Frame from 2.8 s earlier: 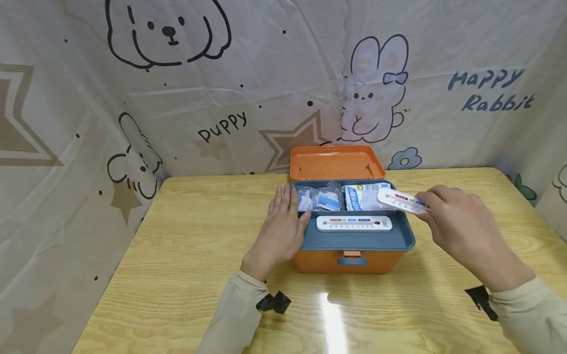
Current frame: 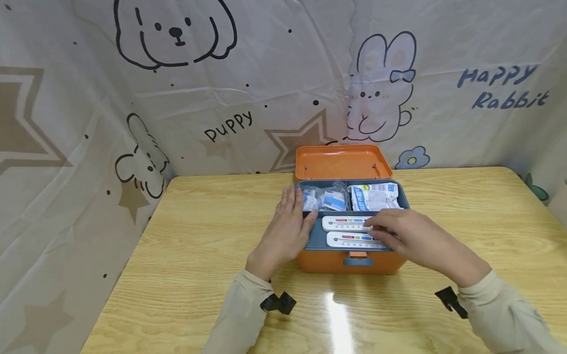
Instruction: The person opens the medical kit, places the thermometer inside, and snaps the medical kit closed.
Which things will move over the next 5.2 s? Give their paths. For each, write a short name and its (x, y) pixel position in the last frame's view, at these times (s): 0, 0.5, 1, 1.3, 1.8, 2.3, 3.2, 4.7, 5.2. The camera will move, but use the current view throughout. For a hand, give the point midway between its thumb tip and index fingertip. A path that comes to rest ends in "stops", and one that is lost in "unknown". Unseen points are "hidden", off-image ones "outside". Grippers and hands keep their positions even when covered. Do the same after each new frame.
orange and blue medical kit with hinged lid: (353, 213) (353, 213) (353, 213) (354, 213) (354, 213) (353, 212) (353, 204) stops
left hand: (307, 199) (300, 186) (300, 171) (298, 171) (300, 168) (301, 166) (300, 161) (295, 152) (295, 151)
right hand: (366, 231) (391, 190) (396, 173) (390, 172) (388, 170) (389, 170) (389, 163) (401, 152) (403, 150)

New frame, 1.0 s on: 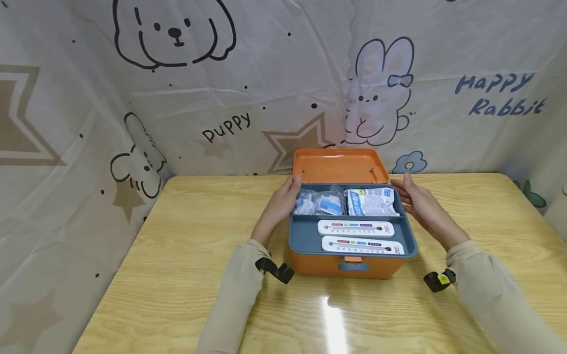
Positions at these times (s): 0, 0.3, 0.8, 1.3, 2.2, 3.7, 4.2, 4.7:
orange and blue medical kit with hinged lid: (350, 217) (350, 216) (350, 217) (350, 216) (350, 207) stops
left hand: (297, 174) (295, 174) (297, 171) (299, 169) (297, 164) (293, 155) (292, 154) (289, 150)
right hand: (393, 177) (387, 176) (386, 175) (386, 174) (386, 168) (398, 157) (400, 155) (402, 153)

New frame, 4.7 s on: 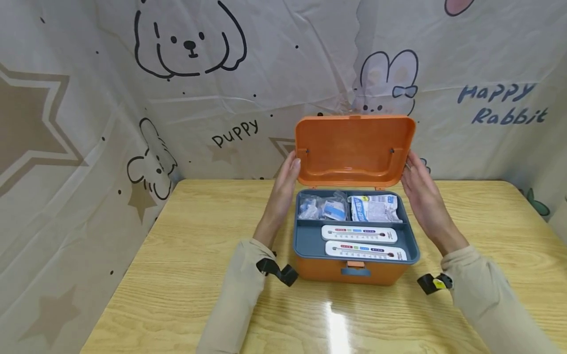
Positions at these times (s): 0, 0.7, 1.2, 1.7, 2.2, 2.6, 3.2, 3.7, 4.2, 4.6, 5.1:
orange and blue medical kit with hinged lid: (354, 209) (356, 213) (359, 220) (359, 228) (360, 229) stops
left hand: (295, 156) (294, 163) (292, 177) (294, 194) (293, 204) (293, 211) (294, 218) (296, 221) (298, 219) (303, 221) (327, 233)
right hand: (405, 160) (415, 165) (422, 178) (419, 199) (417, 213) (418, 219) unknown

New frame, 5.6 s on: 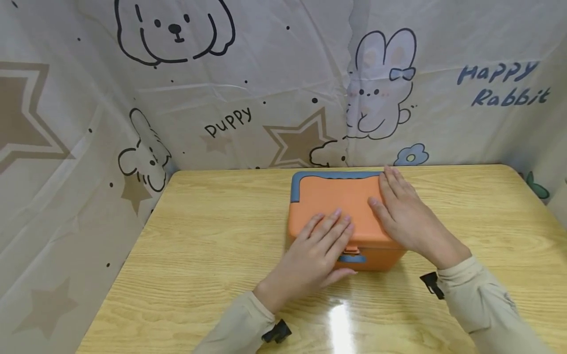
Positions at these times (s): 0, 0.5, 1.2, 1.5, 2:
left hand: (353, 248) (359, 265) (355, 255) stops

